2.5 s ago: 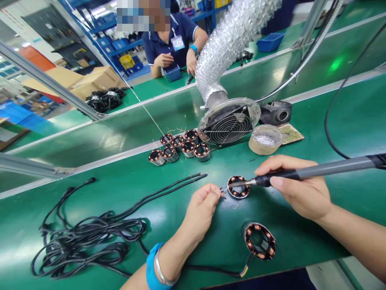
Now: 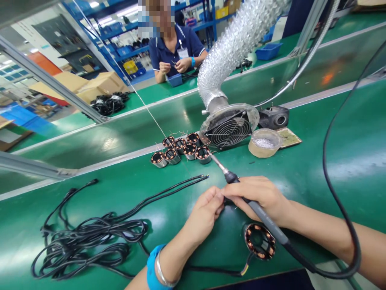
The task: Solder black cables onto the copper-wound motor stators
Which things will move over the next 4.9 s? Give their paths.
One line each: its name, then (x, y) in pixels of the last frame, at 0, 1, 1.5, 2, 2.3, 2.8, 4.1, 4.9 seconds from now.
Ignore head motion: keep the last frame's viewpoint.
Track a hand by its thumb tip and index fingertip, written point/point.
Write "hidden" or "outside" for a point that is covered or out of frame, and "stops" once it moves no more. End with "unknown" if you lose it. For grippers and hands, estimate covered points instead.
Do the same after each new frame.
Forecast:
soldering iron with grey handle: (250, 201) (257, 196) (252, 206) (254, 189) (254, 189) (305, 194) (292, 233) (303, 222)
right hand: (233, 191)/(223, 194) (240, 192)/(229, 184) (236, 199)/(223, 195) (238, 190)/(233, 184) (237, 187)/(229, 180) (275, 186)/(263, 178) (270, 220)/(255, 212) (278, 213)/(266, 202)

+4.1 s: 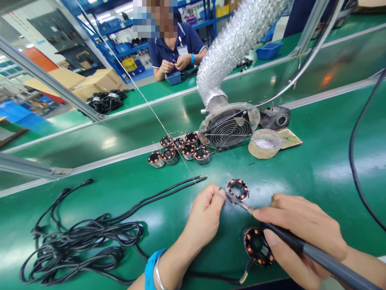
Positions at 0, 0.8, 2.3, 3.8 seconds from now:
soldering iron with grey handle: (296, 242) (307, 230) (279, 169) (241, 192)
black power cable: (93, 255) (93, 254) (87, 260) hidden
left hand: (226, 189)/(221, 204) (225, 189)/(221, 203) (222, 186)/(224, 199) (227, 210)/(231, 194)
right hand: (271, 226)/(256, 219) (280, 218)/(267, 208) (265, 165)/(252, 159) (232, 190)/(227, 185)

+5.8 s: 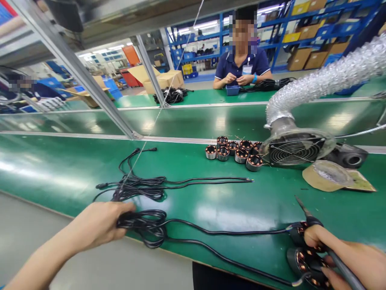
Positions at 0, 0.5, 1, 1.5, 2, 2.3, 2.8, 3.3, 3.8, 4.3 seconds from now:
soldering iron with grey handle: hidden (291, 188) (296, 190) (300, 191) (304, 193) (337, 221) (328, 221) (317, 222) (310, 217) (311, 217)
copper-wound motor stator: hidden (261, 173) (252, 147) (247, 130) (242, 116) stops
copper-wound motor stator: hidden (269, 197) (245, 142) (236, 120) stops
black power cable: (142, 219) (168, 158) (188, 112) stops
black power cable: (147, 234) (170, 166) (187, 115) stops
copper-wound motor stator: (211, 152) (211, 152) (211, 152) (211, 152) (211, 152) (209, 152) (286, 201) (287, 210) stops
copper-wound motor stator: (223, 153) (223, 153) (223, 153) (223, 153) (222, 152) (219, 157) (278, 181) stops
thin silver solder wire: (162, 109) (162, 109) (162, 109) (162, 109) (162, 109) (162, 109) (162, 109) (162, 109) (245, 93) (247, 83)

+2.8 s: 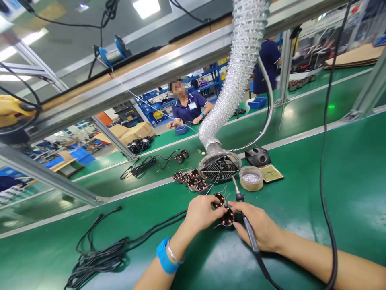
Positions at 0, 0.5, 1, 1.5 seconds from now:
soldering iron with grey handle: (247, 224) (243, 228) (239, 226) (239, 226)
copper-wound motor stator: (227, 217) (229, 226) stops
thin silver solder wire: (163, 113) (163, 113) (177, 141) (172, 136)
left hand: (220, 208)/(218, 206) (209, 210)/(215, 222) (216, 219)/(210, 228) (214, 231)/(210, 238)
right hand: (239, 222)/(231, 212) (229, 236)/(225, 214) stops

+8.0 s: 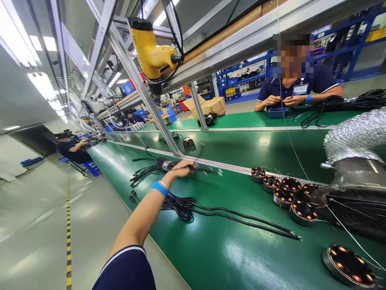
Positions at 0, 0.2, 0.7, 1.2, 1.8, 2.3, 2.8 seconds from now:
black power cable: (178, 207) (178, 207) (178, 207) (181, 205) (190, 220) (190, 218) (189, 215)

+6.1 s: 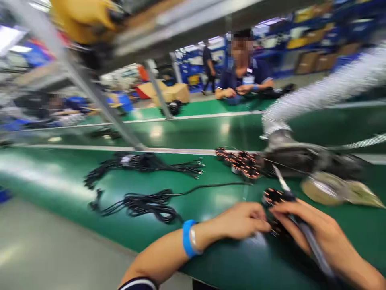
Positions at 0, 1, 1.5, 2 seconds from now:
soldering iron with grey handle: (303, 226) (307, 234) (306, 231) (350, 235)
copper-wound motor stator: (276, 226) (290, 222) (297, 221) (297, 221)
black power cable: (151, 209) (166, 200) (168, 200) (172, 200)
left hand: (275, 232)/(265, 230) (269, 225)/(263, 224) (269, 221)/(262, 222) (274, 212)/(265, 217)
right hand: (283, 217)/(279, 215) (283, 217)/(275, 211) (284, 215)/(275, 210) (314, 215)/(307, 197)

